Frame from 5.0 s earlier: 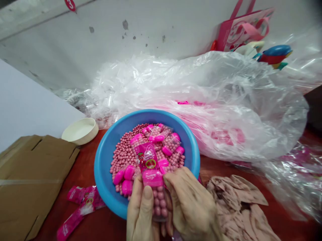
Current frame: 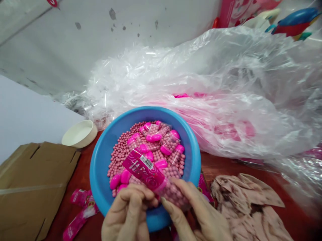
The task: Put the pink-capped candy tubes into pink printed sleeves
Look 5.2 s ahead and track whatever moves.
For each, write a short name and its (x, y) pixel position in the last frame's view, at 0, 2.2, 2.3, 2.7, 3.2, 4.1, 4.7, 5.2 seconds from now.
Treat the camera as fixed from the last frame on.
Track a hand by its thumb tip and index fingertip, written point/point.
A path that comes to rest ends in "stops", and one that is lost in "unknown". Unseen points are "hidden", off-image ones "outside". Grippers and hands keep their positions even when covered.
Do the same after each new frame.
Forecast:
pink printed sleeve: (144, 171) (152, 172) (153, 172) (155, 164) (159, 164) (183, 169) (187, 162) (183, 167)
pink-capped candy tube: (172, 191) (155, 211) (156, 211) (157, 198) (159, 191) (168, 196) (149, 191) (162, 188)
left hand: (140, 190)/(138, 192) (152, 188)/(150, 183) (156, 187)/(150, 183) (157, 186)/(153, 174) (166, 194)/(157, 173) (173, 203)/(163, 185) (157, 194)/(149, 183) (164, 186)/(165, 185)
right hand: (171, 201)/(172, 184) (169, 195)/(157, 197) (173, 194)/(162, 186) (172, 185)/(164, 192) (178, 185)/(172, 185) (170, 176)/(168, 174) (183, 163)/(180, 170) (181, 159)/(186, 181)

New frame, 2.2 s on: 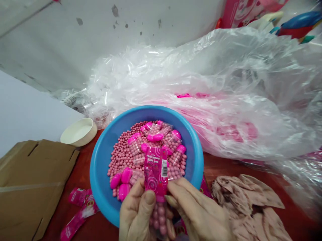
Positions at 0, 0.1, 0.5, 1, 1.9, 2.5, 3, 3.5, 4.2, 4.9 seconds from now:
pink printed sleeve: (156, 171) (157, 171) (158, 163) (162, 163) (188, 169) (192, 162) (188, 166) (169, 176) (141, 171) (142, 167)
pink-capped candy tube: (159, 211) (160, 211) (161, 198) (163, 191) (171, 196) (152, 190) (165, 187) (136, 200) stops
left hand: (156, 187)/(153, 183) (160, 186)/(153, 182) (161, 185)/(156, 173) (171, 193)/(160, 173) (176, 203)/(165, 185) (162, 194)/(152, 182) (166, 186)/(168, 184) (159, 188)/(160, 182) (126, 178)/(121, 179) (136, 185)/(130, 183)
right hand: (175, 195)/(161, 197) (178, 194)/(166, 186) (177, 185)/(168, 191) (182, 185)/(176, 185) (175, 176)/(172, 174) (189, 162)/(185, 170) (187, 158)/(191, 181) (170, 169)/(177, 200) (152, 193)/(160, 173) (153, 183)/(151, 175)

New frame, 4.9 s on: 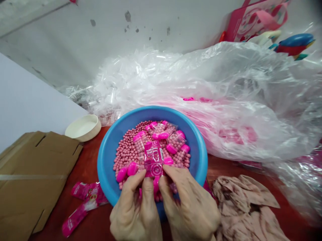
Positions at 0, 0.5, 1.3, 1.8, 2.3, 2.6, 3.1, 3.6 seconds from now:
pink printed sleeve: (153, 159) (153, 161) (142, 163) (143, 173) (124, 170) (124, 168) (133, 165) (131, 159)
pink-capped candy tube: (169, 175) (169, 175) (169, 175) (169, 175) (169, 175) (167, 177) (165, 186) (168, 196)
left hand: (147, 176)/(142, 174) (153, 180)/(147, 179) (132, 155)/(139, 149) (127, 165)/(140, 158) (110, 168)/(119, 157) (113, 166)/(120, 154) (125, 163)/(127, 154) (124, 159)/(130, 151)
right hand: (166, 173)/(163, 167) (167, 170)/(164, 164) (168, 174)/(166, 173) (154, 187)/(155, 198) (158, 185)/(160, 181) (175, 181)/(167, 165) (162, 192)/(162, 182) (159, 211)/(162, 198)

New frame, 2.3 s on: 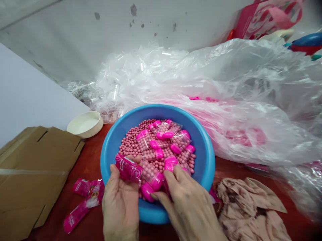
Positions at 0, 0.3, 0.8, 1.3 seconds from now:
pink printed sleeve: (129, 168) (129, 166) (138, 164) (137, 157)
pink-capped candy tube: (171, 172) (170, 177) (172, 191) (176, 211)
left hand: (114, 165)/(125, 155) (117, 163)/(125, 152) (129, 161)/(132, 152) (129, 157)/(136, 150)
right hand: (163, 184)/(166, 181) (180, 182)/(173, 165) (169, 193)/(169, 182) (166, 212)/(171, 199)

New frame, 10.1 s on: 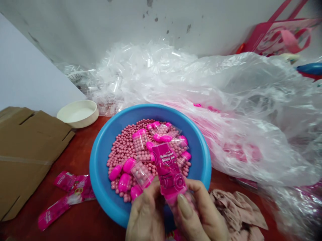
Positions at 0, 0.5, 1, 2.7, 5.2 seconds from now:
pink printed sleeve: (169, 171) (151, 171) (152, 166) (156, 167) (153, 166)
pink-capped candy tube: hidden hidden (175, 208) (175, 189) (165, 192)
left hand: (146, 185)/(163, 175) (152, 171)/(150, 182) (154, 168)/(151, 173) (168, 176)/(168, 174) (151, 175)/(157, 171)

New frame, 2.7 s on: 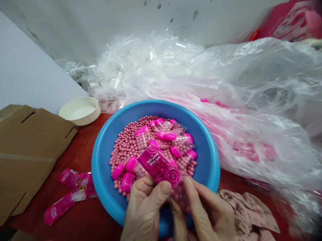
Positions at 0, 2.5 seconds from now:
pink-capped candy tube: (180, 192) (170, 196)
left hand: (173, 179)/(172, 176) (154, 177)/(161, 172)

